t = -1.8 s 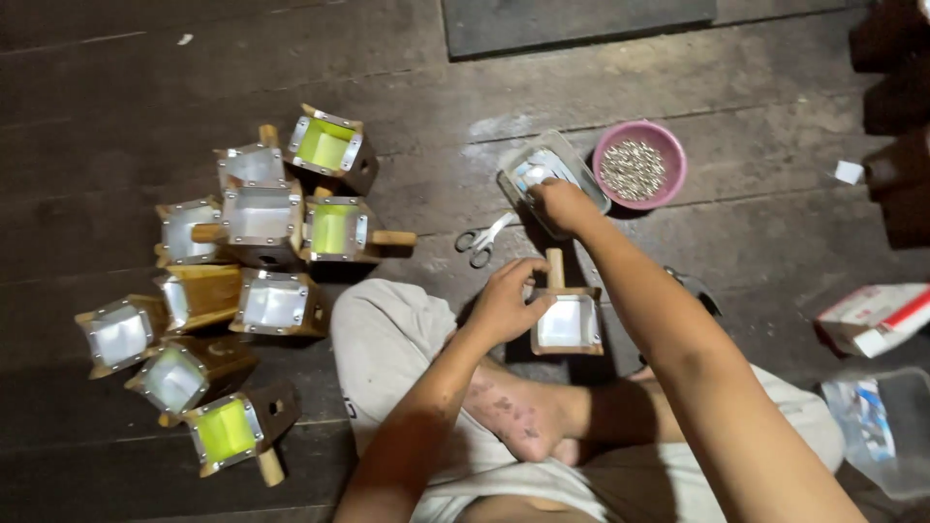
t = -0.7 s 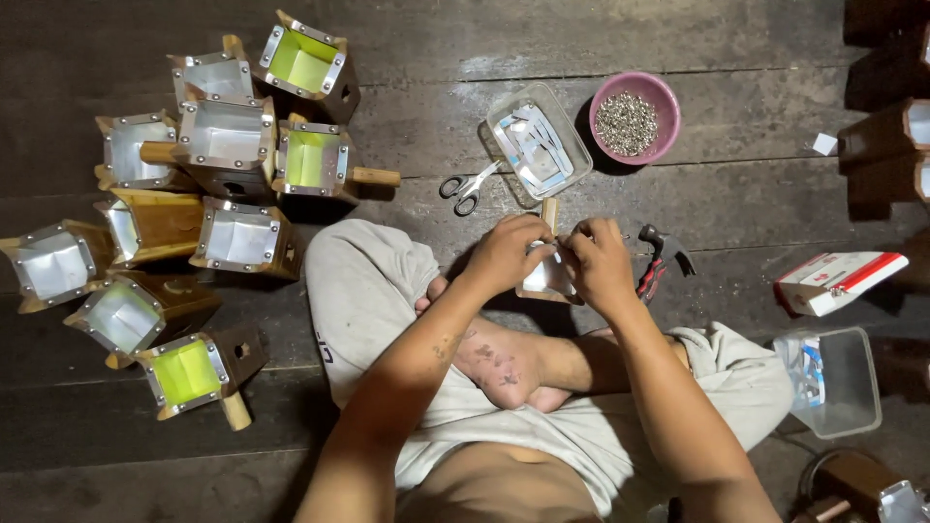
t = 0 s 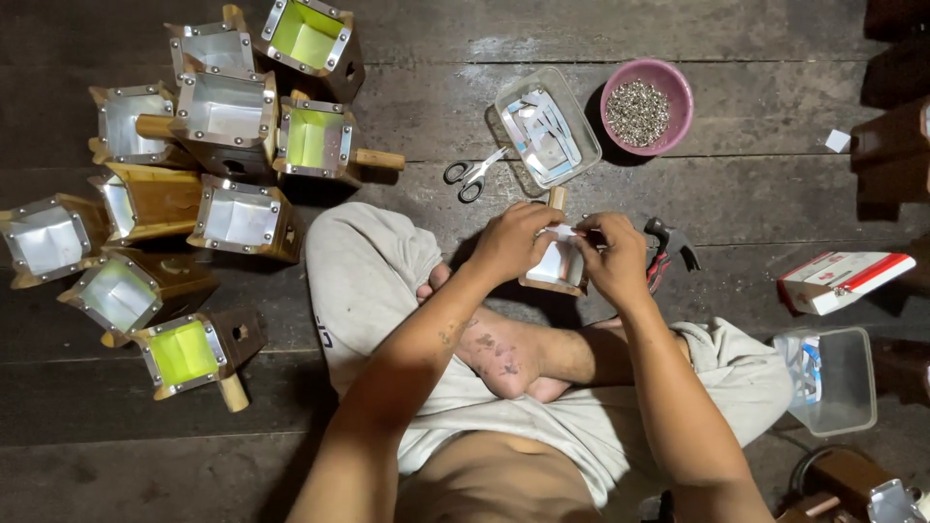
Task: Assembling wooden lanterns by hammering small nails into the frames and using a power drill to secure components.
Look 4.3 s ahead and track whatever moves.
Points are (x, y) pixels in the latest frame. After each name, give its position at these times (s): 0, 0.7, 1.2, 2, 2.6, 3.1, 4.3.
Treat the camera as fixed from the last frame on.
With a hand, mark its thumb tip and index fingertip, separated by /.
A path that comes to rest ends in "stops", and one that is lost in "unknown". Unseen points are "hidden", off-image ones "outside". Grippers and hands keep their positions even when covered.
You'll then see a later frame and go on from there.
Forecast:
small dark metal punch: hidden hidden hidden (628, 236) (605, 226) (599, 229) (587, 225)
left hand: (551, 235)/(562, 221) (569, 237)/(578, 216) (571, 239)/(580, 220) (569, 241)/(576, 221) (571, 240)/(577, 220) (572, 240)/(577, 221) (565, 232)/(589, 205)
right hand: (574, 238)/(584, 233) (639, 228)/(644, 214) (628, 238)/(622, 229) (633, 236)/(634, 231) (604, 229)/(618, 223) (598, 229)/(606, 232) (577, 236)/(586, 239)

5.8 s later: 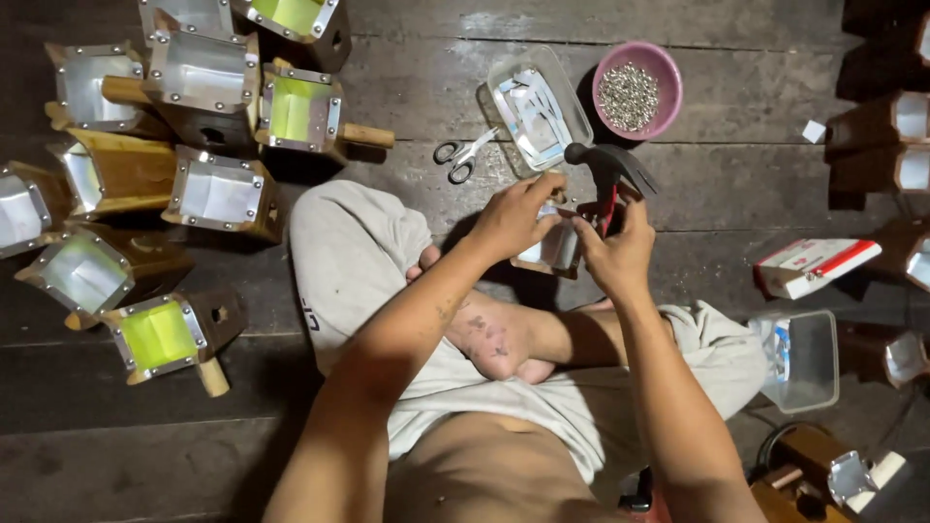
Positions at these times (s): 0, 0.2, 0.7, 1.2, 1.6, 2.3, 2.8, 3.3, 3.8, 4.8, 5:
claw hammer with red and black handle: (609, 182) (603, 179) (594, 184) (610, 162) (602, 166) (583, 173) (588, 173) (574, 172) (637, 180) (616, 155) (714, 137)
small dark metal punch: (558, 198) (550, 202) (548, 206) (549, 199) (547, 198) (544, 202) (547, 200) (540, 208) hidden hidden hidden
left hand: (551, 223)/(562, 189) (547, 218)/(557, 190) (542, 221)/(548, 196) (547, 218)/(550, 188) (548, 216)/(549, 185) (545, 219)/(548, 191) (543, 215)/(544, 194) (541, 214)/(545, 212) (548, 212)/(553, 207) (552, 214)/(553, 199) (554, 217)/(557, 194)
right hand: (579, 224)/(617, 193) (582, 221)/(608, 190) (583, 217)/(602, 200) (571, 205)/(610, 180) (569, 206)/(603, 184) (571, 210)/(583, 203) (575, 212)/(589, 211) (564, 207)/(578, 207) (605, 225)/(648, 188) (590, 190)/(616, 186) (637, 177)/(685, 158)

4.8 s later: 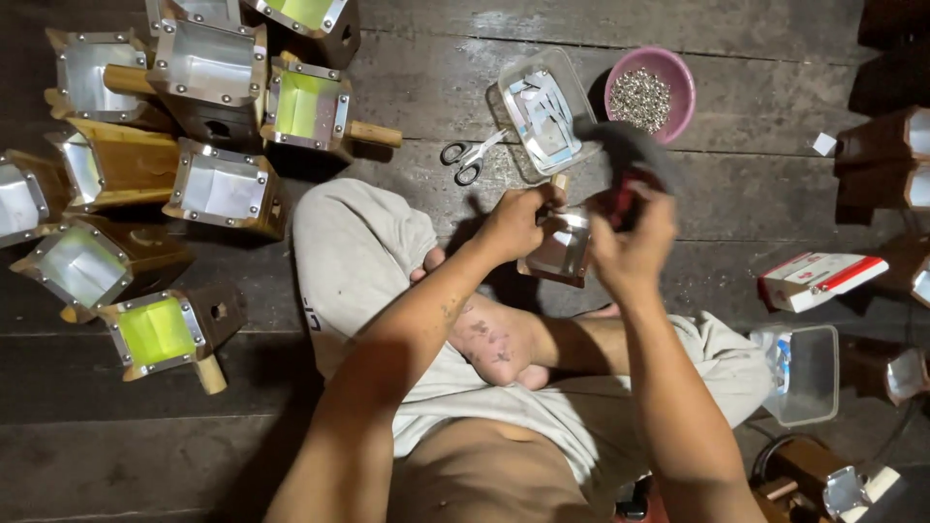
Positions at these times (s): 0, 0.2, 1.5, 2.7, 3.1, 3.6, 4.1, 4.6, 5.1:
claw hammer with red and black handle: (628, 167) (727, 153) (663, 195) (663, 195) (663, 195) (659, 212) (624, 231) (615, 232) (676, 225)
right hand: (600, 202)/(627, 199) (647, 189)/(698, 172) (629, 115)/(630, 100) (581, 213)/(593, 197) (595, 212)/(610, 197) (654, 228)/(667, 220) (604, 283)/(623, 246) (603, 283)/(617, 236) (659, 241)/(678, 222)

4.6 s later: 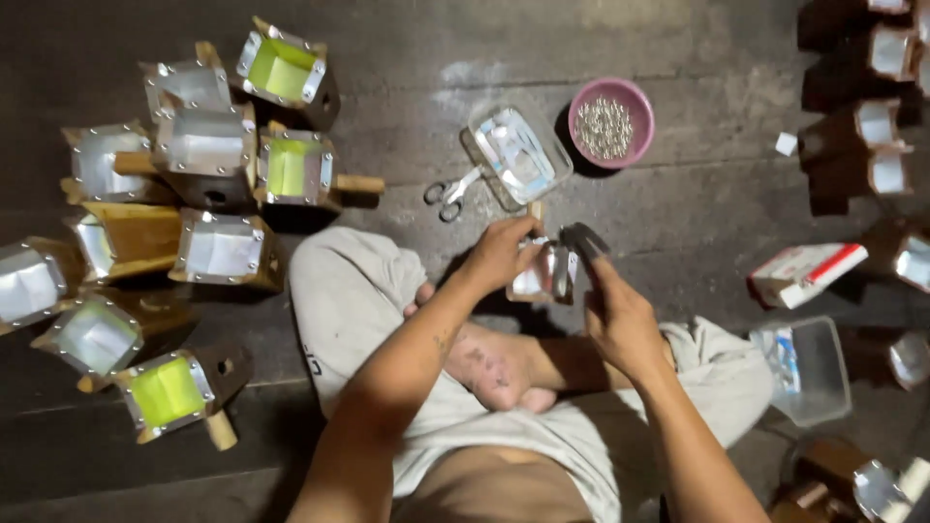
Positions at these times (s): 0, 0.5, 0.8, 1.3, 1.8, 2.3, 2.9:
claw hammer with red and black handle: (589, 253) (661, 241) (653, 257) stops
wooden lantern with peg handle: (542, 270) (554, 260) (554, 258) (553, 252) (554, 251) (554, 251) (544, 264)
right hand: (594, 304)/(600, 257) (652, 257)/(668, 237) (625, 147)/(630, 122) (610, 128)/(610, 126) (620, 131)/(623, 118) (598, 188)/(609, 189) (561, 268)/(572, 258)

